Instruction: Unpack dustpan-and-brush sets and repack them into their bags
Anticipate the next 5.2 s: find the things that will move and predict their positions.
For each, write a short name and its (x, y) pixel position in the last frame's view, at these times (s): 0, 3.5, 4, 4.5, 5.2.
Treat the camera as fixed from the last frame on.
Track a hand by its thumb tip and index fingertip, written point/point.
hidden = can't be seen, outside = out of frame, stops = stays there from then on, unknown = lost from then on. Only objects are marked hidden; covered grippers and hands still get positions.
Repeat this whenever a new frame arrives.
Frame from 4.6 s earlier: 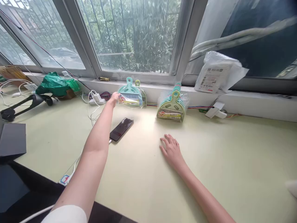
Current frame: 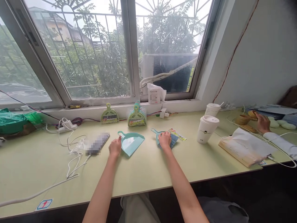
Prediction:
teal dustpan: (131, 142) (125, 135) (127, 136) (128, 134) (134, 135)
teal hand brush: (165, 139) (126, 135) (128, 135) (128, 134) (133, 137)
colorful label card: (178, 135) (178, 135) (178, 135) (164, 134) (141, 133)
left hand: (120, 136)/(122, 143) (125, 139)/(122, 135) (125, 138)/(124, 135) (125, 137)/(124, 134) (131, 135)/(132, 133)

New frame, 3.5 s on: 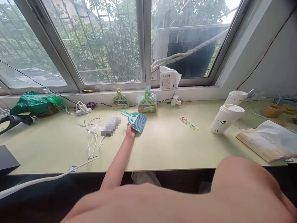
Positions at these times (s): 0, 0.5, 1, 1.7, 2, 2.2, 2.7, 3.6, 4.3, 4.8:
teal dustpan: (135, 120) (137, 121) (138, 119) (144, 121) (146, 120) (146, 121) (148, 120) (152, 119) (153, 129) (146, 128)
teal hand brush: (136, 120) (138, 121) (138, 120) (143, 123) (144, 120) (144, 120) (147, 119) (151, 118) (152, 128) (145, 127)
colorful label card: (189, 123) (189, 123) (174, 122) (151, 119) (149, 123) (149, 124) (151, 125) (156, 122) (158, 129) (150, 129)
clear plastic bag: (96, 129) (96, 129) (96, 129) (96, 129) (96, 129) (96, 129) (96, 129) (126, 118) (127, 124) (134, 118)
left hand: (135, 124)/(132, 120) (135, 123)/(134, 121) (135, 122)/(134, 120) (141, 121)/(141, 119) (145, 124)/(142, 120) (144, 126)/(142, 120) (146, 126)/(145, 119) (125, 123)/(131, 122) (133, 126)/(134, 127) (136, 123)/(138, 124)

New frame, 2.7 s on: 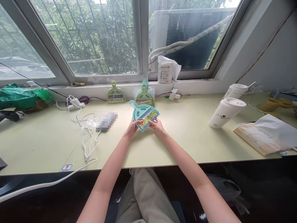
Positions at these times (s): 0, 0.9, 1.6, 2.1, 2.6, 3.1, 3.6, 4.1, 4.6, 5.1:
teal dustpan: (144, 115) (150, 114) (150, 124) (143, 123) (144, 115) (149, 113) (153, 111) (151, 112) (142, 114) (146, 120)
teal hand brush: (143, 114) (148, 112) (149, 123) (142, 123) (143, 114) (148, 112) (152, 110) (151, 111) (141, 113) (145, 118)
colorful label card: (148, 120) (153, 117) (156, 124) (147, 124) (148, 118) (152, 118) (156, 116) (154, 116) (143, 116) (146, 122)
clear plastic bag: (90, 123) (121, 113) (122, 119) (130, 113) (138, 105) (146, 107) (151, 109) (151, 113) (143, 116) (146, 120)
left hand: (142, 121)/(141, 114) (121, 118)/(127, 117) (129, 121)/(130, 122) (132, 118)/(134, 119) (133, 113)/(135, 111) (146, 119)/(148, 116) (151, 121)/(153, 117) (149, 120)/(149, 115) (137, 117)/(137, 115) (140, 120)/(142, 119)
right hand: (148, 120)/(150, 118) (154, 119)/(156, 116) (159, 125)/(157, 121) (148, 125)/(149, 121) (149, 120)/(151, 119) (151, 119)/(154, 118) (155, 118)/(158, 116) (154, 118)/(156, 117) (159, 120)/(156, 111) (157, 118)/(154, 119)

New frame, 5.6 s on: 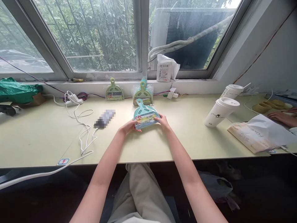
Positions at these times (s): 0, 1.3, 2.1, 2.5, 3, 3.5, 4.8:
teal dustpan: (145, 115) (141, 96) stops
teal hand brush: (145, 114) (141, 95) stops
colorful label card: (146, 121) (141, 102) stops
clear plastic bag: (146, 117) (141, 97) stops
lime green dustpan: (114, 92) (114, 92) (114, 92) (114, 94) (104, 82) (141, 107) (140, 113)
lime green hand brush: (114, 91) (114, 91) (114, 91) (114, 93) (103, 81) (140, 106) (139, 111)
colorful label card: (114, 97) (114, 97) (114, 97) (115, 99) (109, 88) (143, 114) (146, 117)
clear plastic bag: (114, 93) (114, 93) (114, 93) (114, 95) (104, 83) (141, 109) (138, 112)
left hand: (140, 121)/(142, 117) (134, 102)/(132, 100) (109, 98)/(105, 95) (110, 96)/(106, 96) (102, 88)/(99, 87) (138, 112)/(134, 113) (124, 108)/(128, 107)
right hand: (154, 117)/(154, 113) (148, 102)/(153, 94) (137, 123)/(136, 125) (137, 122)/(136, 122) (136, 118)/(133, 120) (148, 116)/(147, 121) (148, 113)/(150, 111)

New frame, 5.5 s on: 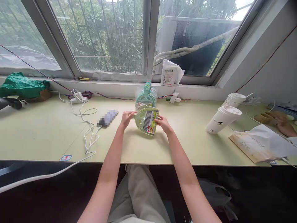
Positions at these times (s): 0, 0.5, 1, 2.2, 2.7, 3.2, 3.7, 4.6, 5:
lime green dustpan: (146, 120) (153, 116) (150, 114) (148, 121) (140, 121) (144, 124) (158, 126) (150, 118) (139, 113)
lime green hand brush: (146, 119) (152, 114) (150, 113) (150, 120) (163, 126) (166, 127) (157, 124) (150, 119) (139, 113)
colorful label card: (152, 123) (158, 119) (155, 118) (187, 124) (187, 124) (187, 124) (187, 124) (187, 124) (158, 121)
clear plastic bag: (140, 118) (110, 102) (104, 120) stops
left hand: (135, 113)/(138, 114) (104, 112)/(102, 110) (141, 112)/(141, 110) (147, 117)/(149, 112) (132, 116)/(132, 119) (135, 119)/(134, 121) (145, 124)/(148, 122) (145, 118)/(145, 115) (135, 114)/(132, 111)
right hand: (153, 119)/(153, 116) (158, 116)/(160, 114) (157, 116)/(158, 115) (155, 115)/(153, 118) (166, 118)/(165, 120) (163, 122)/(165, 121) (151, 124)/(152, 123) (168, 115)/(168, 112) (157, 119)/(155, 120)

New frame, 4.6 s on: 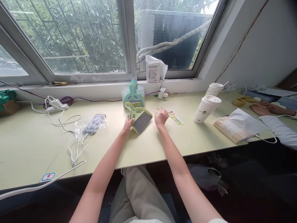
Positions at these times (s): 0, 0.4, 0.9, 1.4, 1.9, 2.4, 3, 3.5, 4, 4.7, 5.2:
lime green dustpan: (140, 118) (128, 114) (131, 115) (132, 114) (132, 114) (135, 113) (144, 111) (142, 114) (138, 123) (133, 115) (134, 114)
lime green hand brush: (140, 118) (128, 114) (131, 116) (131, 114) (131, 114) (135, 112) (143, 110) (141, 113) (136, 122) (132, 114) (133, 113)
colorful label card: (176, 118) (147, 119) (154, 111) (135, 118) (136, 118) (139, 116) (146, 113) (146, 115) (142, 122) (134, 118) (137, 117)
clear plastic bag: (90, 126) (90, 126) (90, 126) (90, 126) (90, 126) (92, 127) (118, 125) (115, 126) (111, 125) (122, 109) (114, 108)
left hand: (135, 118)/(134, 115) (123, 116)/(120, 113) (127, 117)/(124, 115) (131, 120)/(127, 115) (133, 119)/(129, 114) (113, 122)/(112, 117) (124, 122)/(125, 123) (125, 124)/(127, 122) (117, 121)/(117, 123) (123, 113)/(113, 107) (106, 114)/(105, 109)
right hand: (157, 113)/(157, 109) (146, 118)/(145, 119) (153, 111)/(154, 110) (132, 122)/(132, 117) (137, 118)/(138, 116) (141, 118)/(142, 116) (148, 116)/(150, 113) (148, 116)/(148, 114) (146, 122)/(145, 119) (136, 120)/(137, 118) (138, 118)/(140, 116)

